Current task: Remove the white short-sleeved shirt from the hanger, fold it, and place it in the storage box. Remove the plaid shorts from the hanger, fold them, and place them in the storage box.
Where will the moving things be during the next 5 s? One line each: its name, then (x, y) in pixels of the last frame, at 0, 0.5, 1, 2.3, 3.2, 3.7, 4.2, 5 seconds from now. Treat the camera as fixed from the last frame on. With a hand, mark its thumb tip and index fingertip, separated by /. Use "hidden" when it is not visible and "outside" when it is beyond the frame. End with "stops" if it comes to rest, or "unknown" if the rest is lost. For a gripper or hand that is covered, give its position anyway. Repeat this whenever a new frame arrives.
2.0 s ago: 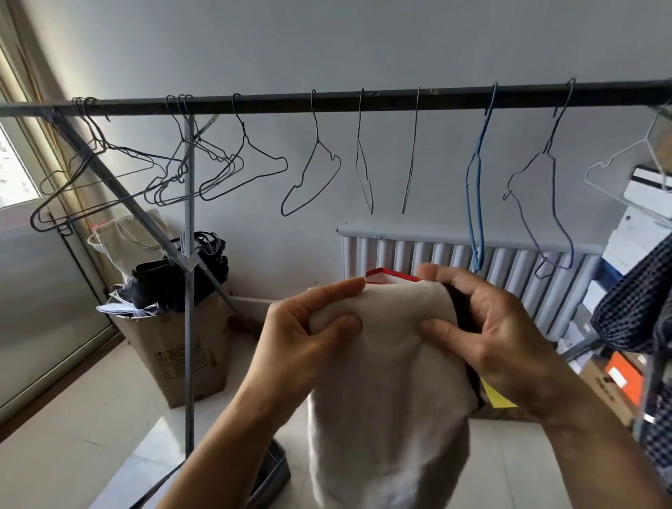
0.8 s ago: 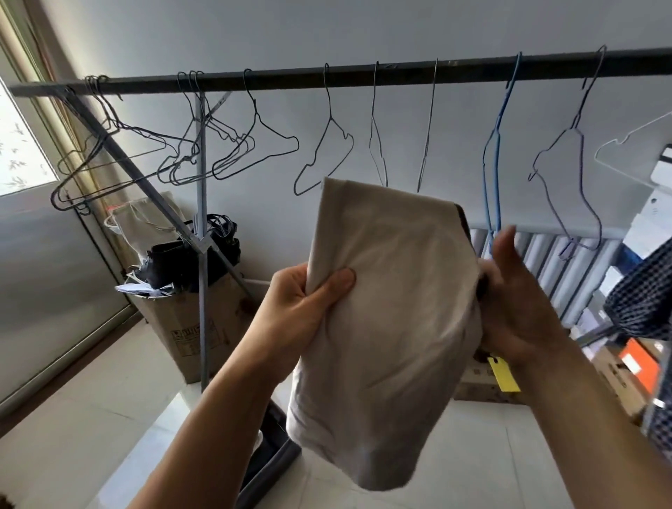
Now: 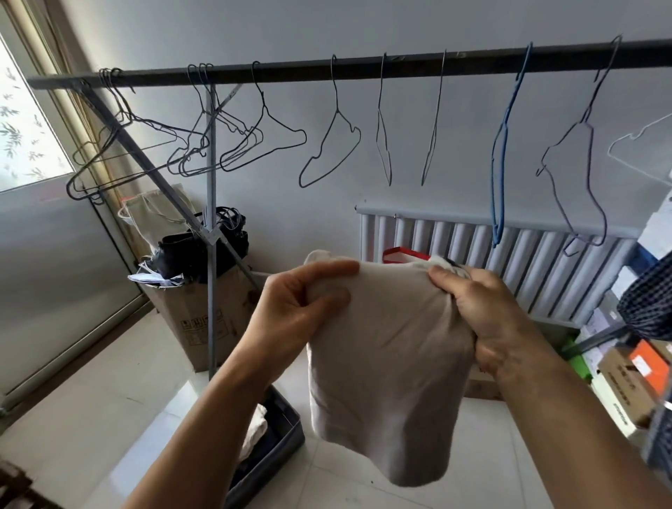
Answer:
white short-sleeved shirt: (391, 362) (396, 346) (409, 370) (149, 354) (202, 436) (233, 422) (236, 416) (236, 416)
left hand: (350, 299)/(359, 267) (348, 305)/(362, 272) (349, 284)/(344, 299) (123, 356)/(114, 348) (189, 456)/(187, 444) (221, 445)/(222, 429) (221, 424)/(220, 421) (159, 368)/(167, 364)
right hand: (428, 264)/(424, 268) (448, 251)/(429, 271) (448, 239)/(489, 212) (169, 350)/(173, 341) (219, 435)/(229, 428) (250, 419)/(256, 410) (250, 411)/(261, 408) (200, 353)/(197, 354)

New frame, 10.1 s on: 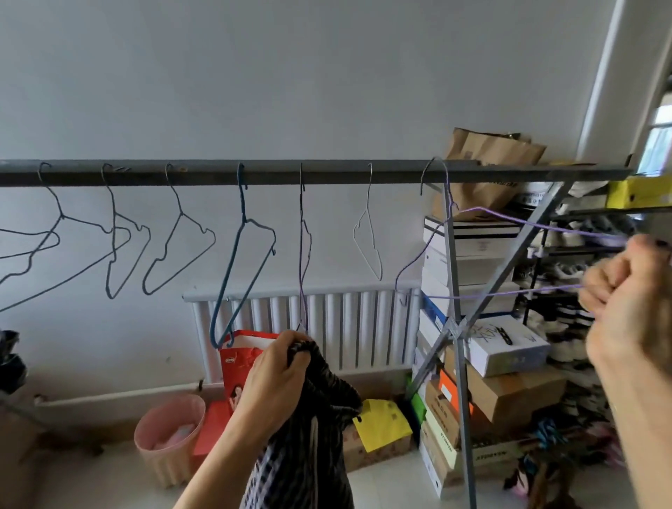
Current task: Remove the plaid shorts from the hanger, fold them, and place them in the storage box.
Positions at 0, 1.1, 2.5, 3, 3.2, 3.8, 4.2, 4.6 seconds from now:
plaid shorts: (304, 430) (259, 461) (236, 447) (241, 450) (232, 450) (200, 465) (216, 486) outside
purple wire hanger: (488, 247) (391, 255) stops
left hand: (303, 348)/(318, 345) (239, 318)/(255, 311) (233, 344)/(223, 359) (235, 363)/(197, 322) (222, 355)/(226, 343) (157, 322)/(201, 338) (164, 462)/(189, 409) (128, 433)/(168, 420)
right hand: (637, 240)/(622, 281) (295, 424)/(299, 408) (246, 342)/(256, 332) (266, 338)/(255, 330) (260, 332)/(247, 324) (237, 437)/(241, 416) (260, 360)/(230, 371) (285, 376)/(260, 389)

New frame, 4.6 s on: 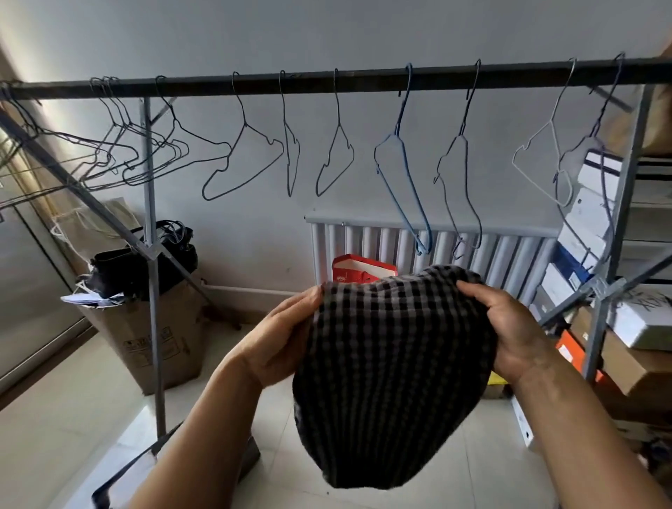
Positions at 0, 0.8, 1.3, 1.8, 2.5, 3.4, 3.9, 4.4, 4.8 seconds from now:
plaid shorts: (391, 373) (391, 386) (380, 366) (376, 378) (377, 376) (377, 362) (367, 352) (365, 354) (363, 365)
left hand: (333, 296)/(352, 296) (328, 290)/(338, 281) (311, 295)/(320, 250) (308, 285)/(310, 267) (291, 281)/(309, 288) (325, 300)/(335, 303) (285, 288)/(330, 294) (314, 304)/(284, 254) (308, 333)/(303, 285)
right hand: (450, 283)/(428, 289) (443, 293)/(440, 304) (443, 297)/(473, 238) (449, 292)/(443, 278) (451, 272)/(435, 278) (486, 272)/(429, 276) (420, 297)/(403, 295) (419, 287)/(439, 278) (411, 329)/(404, 295)

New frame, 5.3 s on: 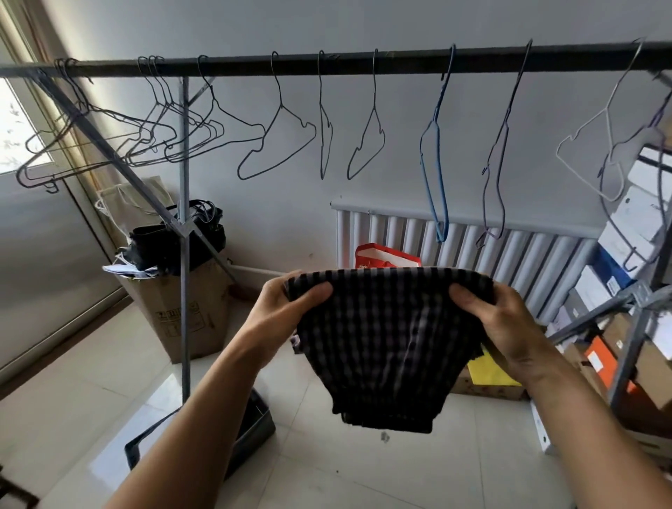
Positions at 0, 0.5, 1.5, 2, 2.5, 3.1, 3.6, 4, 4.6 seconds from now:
plaid shorts: (388, 341) (352, 333) (218, 298) (104, 313) (105, 328) (125, 315) (166, 367) (172, 401) (180, 417)
left hand: (330, 287)/(333, 287) (316, 268)/(317, 278) (217, 298)/(216, 276) (101, 279)/(131, 302) (57, 280)/(79, 295) (111, 307)/(104, 311) (124, 368)/(147, 380) (157, 419)/(151, 422) (146, 436)/(146, 434)
right hand: (447, 287)/(437, 287) (401, 299)/(416, 277) (219, 299)/(233, 278) (120, 290)/(125, 288) (114, 289)/(109, 300) (126, 294)/(132, 306) (169, 358)/(190, 372) (168, 379)/(182, 397) (191, 410)/(201, 410)

